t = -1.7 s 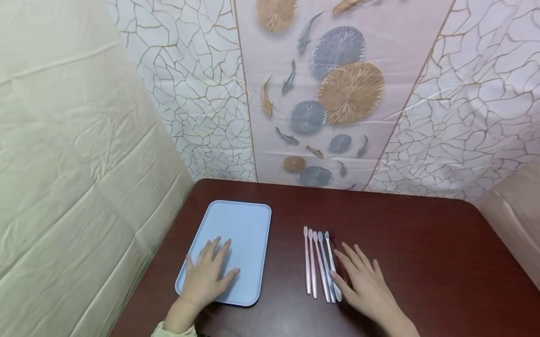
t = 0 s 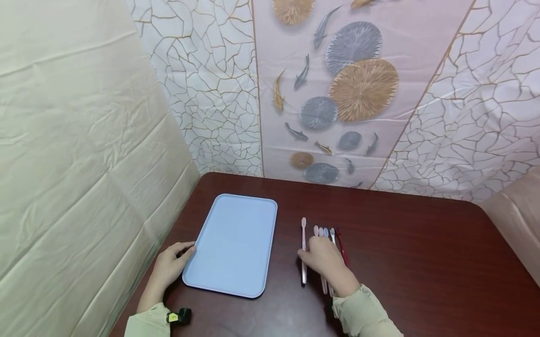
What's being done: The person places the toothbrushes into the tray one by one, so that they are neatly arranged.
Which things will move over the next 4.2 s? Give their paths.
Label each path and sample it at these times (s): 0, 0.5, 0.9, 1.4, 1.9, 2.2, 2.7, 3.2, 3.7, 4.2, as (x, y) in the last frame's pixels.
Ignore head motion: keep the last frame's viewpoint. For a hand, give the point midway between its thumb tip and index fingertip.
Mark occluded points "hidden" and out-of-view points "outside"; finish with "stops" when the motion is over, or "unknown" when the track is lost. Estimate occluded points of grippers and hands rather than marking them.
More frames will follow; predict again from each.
pink toothbrush: (304, 251) (271, 246) (231, 246) (219, 242) (209, 245) (205, 245) stops
right hand: (309, 252) (277, 247) (238, 245) (226, 241) (215, 246) (213, 247) (211, 250) (213, 249) (226, 248) (253, 242)

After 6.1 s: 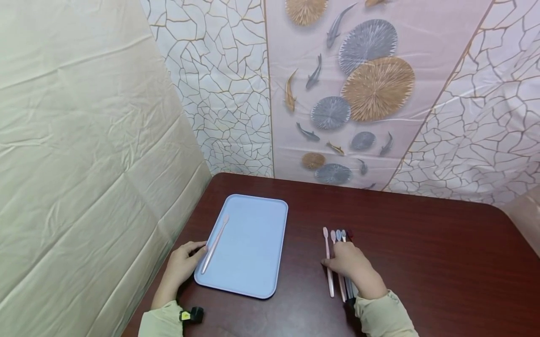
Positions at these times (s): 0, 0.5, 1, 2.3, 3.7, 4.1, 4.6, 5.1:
pink toothbrush: (328, 261) (328, 261) (326, 260) (303, 254) (260, 252) (243, 248) (229, 249) (226, 247)
right hand: (333, 263) (335, 261) (333, 260) (308, 255) (267, 250) (250, 246) (237, 246) (233, 245)

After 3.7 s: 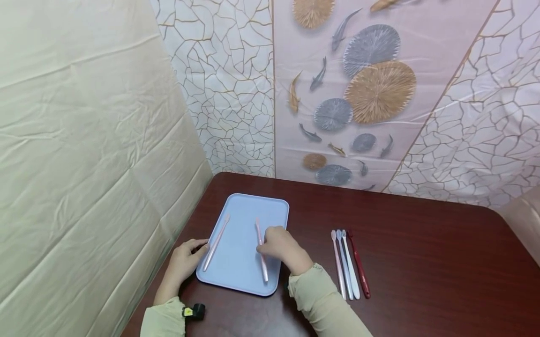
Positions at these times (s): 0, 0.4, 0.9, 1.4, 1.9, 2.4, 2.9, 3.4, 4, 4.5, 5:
pink toothbrush: (262, 250) (245, 247) (231, 247) stops
right hand: (269, 248) (253, 245) (239, 244) (235, 243) (241, 244) (249, 242) (277, 239) (309, 242) (336, 253) (341, 260) (344, 262)

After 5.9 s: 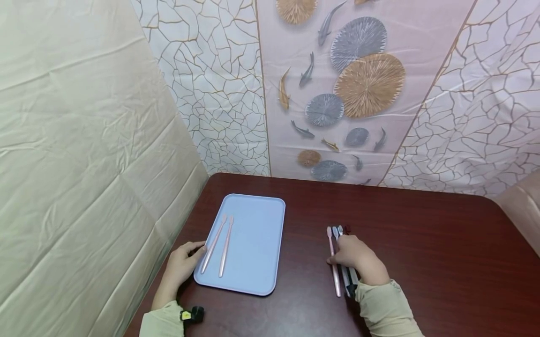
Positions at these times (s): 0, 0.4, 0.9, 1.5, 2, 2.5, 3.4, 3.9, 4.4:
pink toothbrush: (333, 261) (332, 261) (331, 259) (330, 258) (327, 258) (325, 256) (316, 251) (286, 247) (259, 247)
right hand: (338, 260) (336, 262) (337, 260) (336, 260) (332, 260) (331, 258) (321, 253) (293, 247) (269, 245)

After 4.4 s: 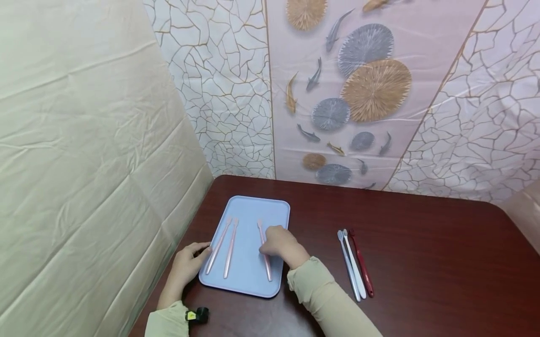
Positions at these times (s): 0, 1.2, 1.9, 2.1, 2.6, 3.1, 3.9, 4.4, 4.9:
pink toothbrush: (264, 249) (246, 248) stops
right hand: (274, 247) (252, 246) (313, 243) (327, 243) (345, 239) (345, 245) (342, 247) stops

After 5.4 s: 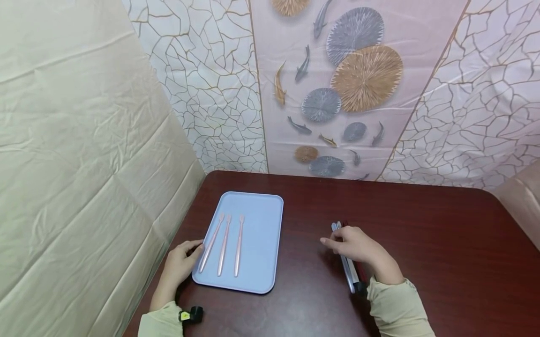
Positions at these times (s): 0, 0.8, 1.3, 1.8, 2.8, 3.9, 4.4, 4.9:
right hand: (331, 244) (331, 245) (331, 245) (331, 245) (329, 246) (333, 239) (345, 237) (347, 247)

